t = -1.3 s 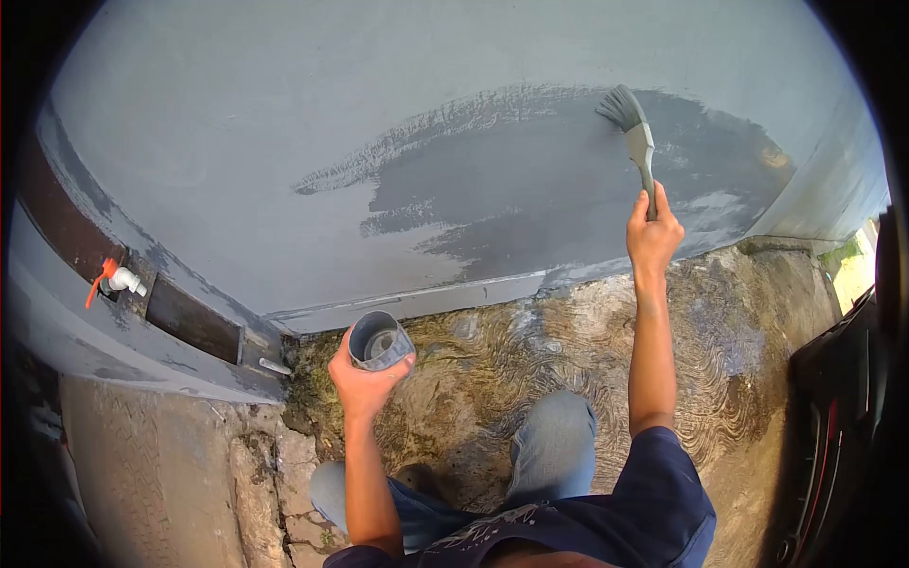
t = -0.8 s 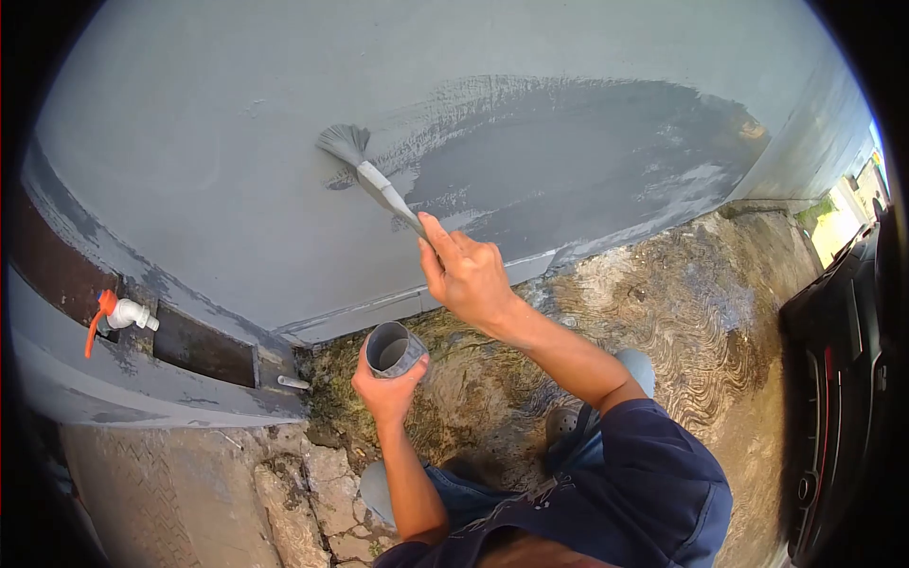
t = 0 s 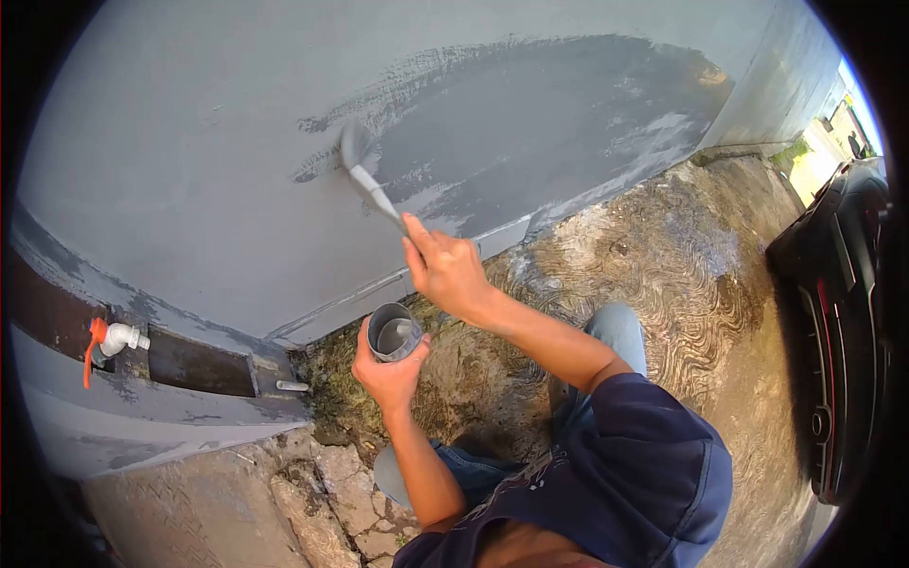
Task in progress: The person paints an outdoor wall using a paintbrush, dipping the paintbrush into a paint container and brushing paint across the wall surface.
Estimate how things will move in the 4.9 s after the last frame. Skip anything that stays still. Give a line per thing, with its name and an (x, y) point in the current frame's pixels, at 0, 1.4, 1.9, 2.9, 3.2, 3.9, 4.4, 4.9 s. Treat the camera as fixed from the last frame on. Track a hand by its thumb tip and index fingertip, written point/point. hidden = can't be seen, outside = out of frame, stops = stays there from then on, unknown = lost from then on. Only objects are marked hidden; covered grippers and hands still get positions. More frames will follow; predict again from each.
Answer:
gray paintbrush: (374, 189) (601, 70) (333, 187) (413, 146) (440, 135) (527, 111) (349, 209) (458, 169)
small gray paint container: (393, 334) (409, 366) (386, 402) (360, 389) (364, 372) (360, 384) (363, 367) (363, 360)
left hand: (422, 336)/(383, 315) (436, 366)/(395, 347) (421, 393)/(367, 376) (390, 386)/(348, 368) (394, 371)/(354, 352) (391, 384)/(353, 366) (390, 376)/(347, 361) (401, 378)/(346, 358)
right hand: (409, 242)/(409, 214) (607, 109)/(614, 96) (381, 222)/(375, 197) (448, 190)/(451, 173) (454, 185)/(463, 166) (534, 158)/(542, 146) (395, 246)/(394, 228) (469, 216)/(474, 202)

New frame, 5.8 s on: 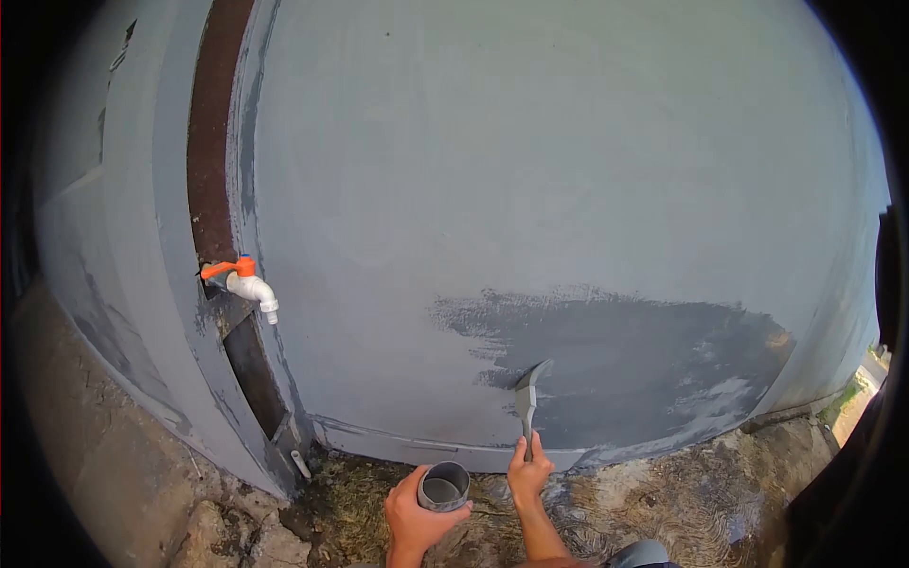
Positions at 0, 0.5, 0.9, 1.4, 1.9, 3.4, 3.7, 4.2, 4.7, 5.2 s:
gray paintbrush: (525, 403) (604, 401) (457, 415) (596, 426) (440, 428) (477, 435) (427, 434) (546, 446) (480, 451) (521, 449)
small gray paint container: (443, 487) (440, 501) (430, 503) (441, 505) (449, 502) (440, 507) (431, 507) (434, 507) (442, 508) (445, 509)
left hand: (464, 504)/(435, 475) (458, 511)/(430, 478) (454, 515)/(426, 480) (462, 518)/(433, 481) (470, 514)/(444, 478) (460, 518)/(433, 479) (458, 518)/(425, 479) (462, 521)/(430, 481) stops
right hand: (523, 440)/(528, 432) (598, 428)/(607, 423) (470, 448)/(479, 438) (594, 449)/(604, 444) (454, 462)/(458, 449) (475, 466)/(484, 459) (434, 463)/(440, 454) (540, 469)/(549, 466) (486, 479)/(493, 469) (517, 474)/(525, 469)

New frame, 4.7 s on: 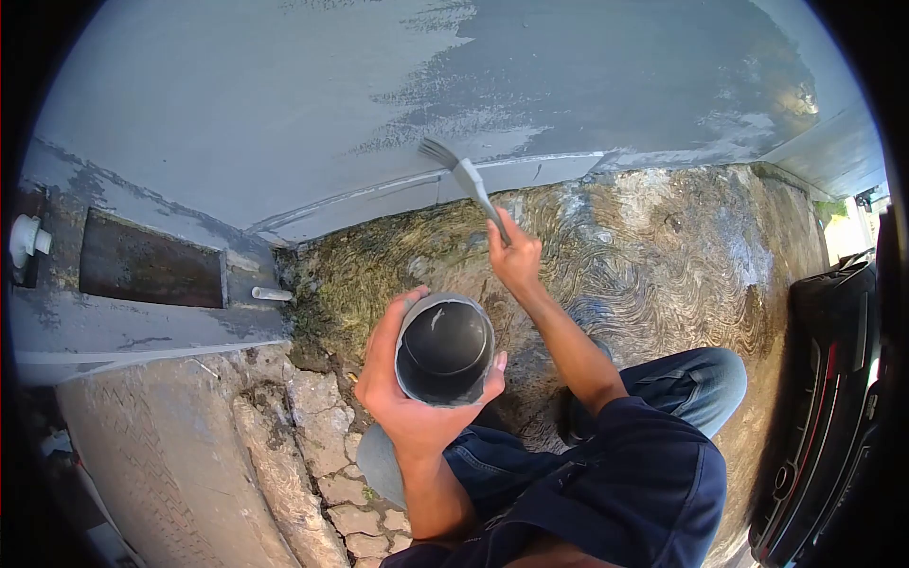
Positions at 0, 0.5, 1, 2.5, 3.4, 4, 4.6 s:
gray paintbrush: (472, 180) (531, 165) (476, 180) (513, 182) (483, 160) (628, 156) (368, 185)
small gray paint container: (445, 351) (450, 348) (462, 357) (448, 383) (459, 364) (456, 362) (474, 358)
left hand: (496, 357)/(415, 295) (495, 355)/(422, 295) (508, 367)/(429, 305) (491, 390)/(404, 327) (503, 374)/(420, 309) (503, 374)/(424, 311) (515, 364)/(435, 301)
right hand: (492, 221)/(498, 204) (535, 205)/(543, 194) (497, 218)/(501, 205) (516, 216)/(526, 206) (485, 207)/(497, 192) (618, 185)/(629, 182) (411, 232)/(414, 209)

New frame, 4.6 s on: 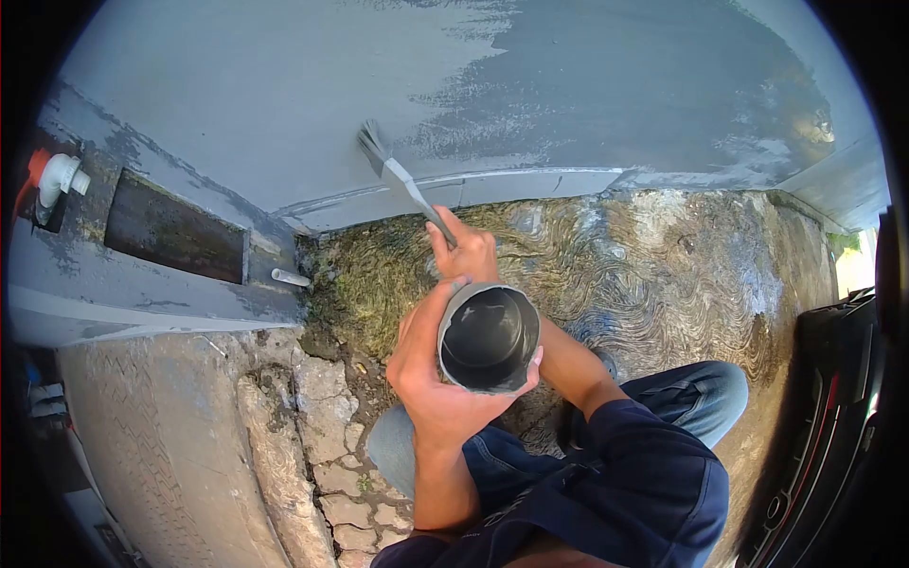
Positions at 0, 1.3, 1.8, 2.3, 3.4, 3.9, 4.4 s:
gray paintbrush: (399, 177) (612, 178) (370, 229) (605, 186) (577, 184) (455, 205) (576, 174)
small gray paint container: (489, 338) (483, 355) (478, 354) (483, 357) (486, 353) (499, 352) (493, 344)
left hand: (526, 348)/(457, 281) (509, 365)/(442, 294) (514, 365)/(442, 294) (511, 365)/(444, 294) (520, 367)/(454, 299) (528, 361)/(462, 290) (524, 354)/(461, 285)
right hand: (436, 226)/(440, 204) (608, 208)/(615, 204) (394, 261)/(396, 249) (606, 212)/(615, 213) (578, 216)/(585, 213) (476, 244)/(482, 230) (572, 214)/(580, 206)

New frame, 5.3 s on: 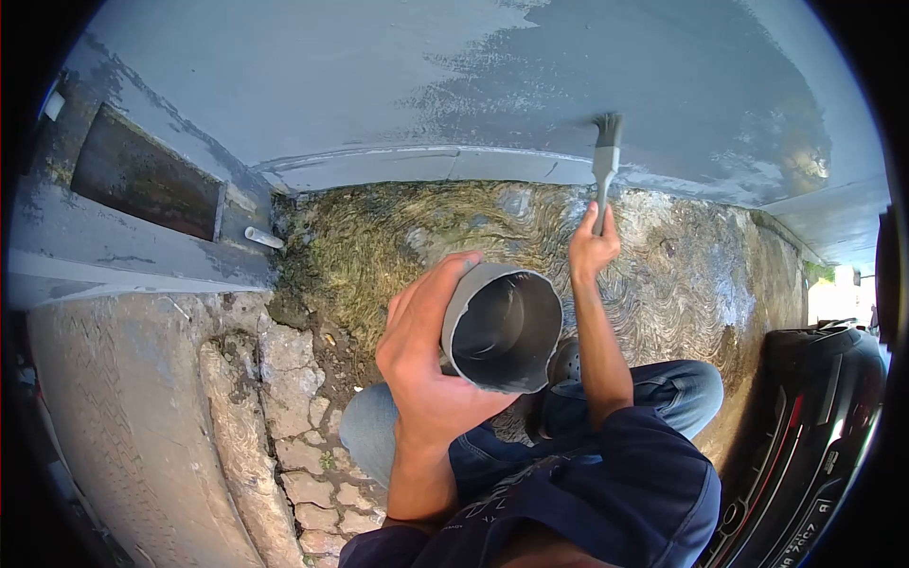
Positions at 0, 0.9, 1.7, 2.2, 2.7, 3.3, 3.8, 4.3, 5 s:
gray paintbrush: (605, 166) (647, 99) (683, 98) (512, 39) (404, 73) (616, 110) (497, 74) (528, 53) (586, 71)
small gray paint container: (503, 328) (477, 325) (473, 342) (478, 347) (490, 339) (485, 333) (490, 342) (483, 333) (487, 321)
left hand: (529, 345)/(470, 267) (514, 344)/(451, 262) (519, 365)/(446, 282) (516, 361)/(441, 281) (531, 359)/(457, 277) (519, 350)/(453, 269) (531, 363)/(456, 279) (515, 346)/(454, 267) (527, 347)/(482, 265)
right hand: (592, 203)/(599, 198) (628, 143)/(635, 136) (669, 142)/(665, 140) (530, 104)/(534, 98) (438, 140)/(452, 121) (600, 155)/(593, 161) (505, 136)/(507, 137) (507, 118)/(511, 115) (576, 131)/(566, 149)

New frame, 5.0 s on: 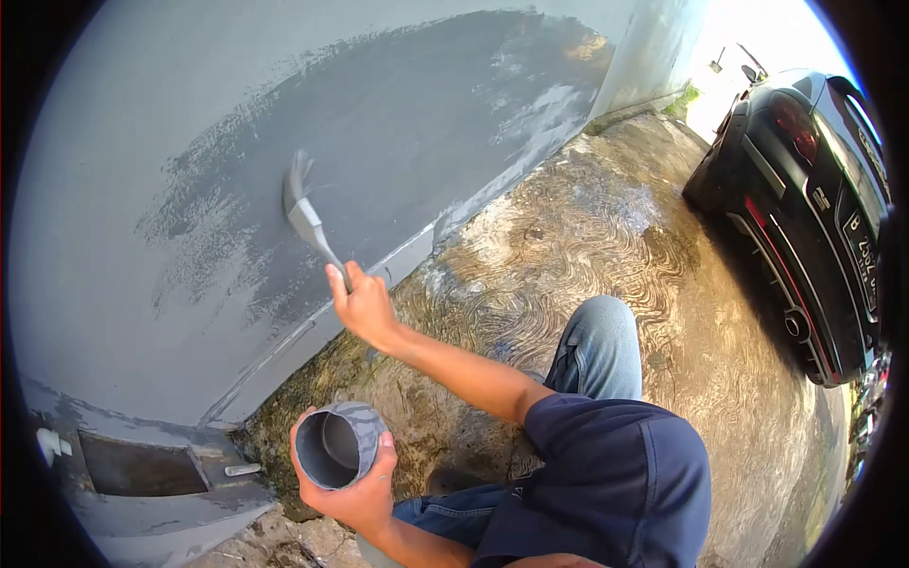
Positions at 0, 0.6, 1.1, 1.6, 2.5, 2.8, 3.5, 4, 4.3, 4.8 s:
gray paintbrush: (307, 223) (374, 275) (367, 213) (411, 220) (442, 263) (460, 283) (472, 295) (456, 321) (436, 334) (416, 355)
small gray paint container: (339, 444) (338, 420) (354, 389) (374, 370) (375, 389) (380, 394) (387, 400) (398, 403) (402, 402) (410, 389)
left hand: (380, 441)/(312, 417) (368, 409)/(310, 397) (380, 382)/(332, 371) (400, 369)/(359, 355) (403, 389)/(354, 374) (410, 392)/(358, 376) (416, 392)/(358, 375) (426, 400)/(369, 379) (433, 398)/(377, 378) (428, 397)/(379, 371)
right hand: (331, 270)/(341, 283) (407, 280)/(431, 274) (416, 230)/(415, 225) (426, 212)/(420, 215) (472, 225)/(454, 228) (499, 254)/(479, 250) (505, 289)/(479, 280) (458, 317)/(448, 305) (433, 336)/(428, 325) (448, 297)/(437, 304)

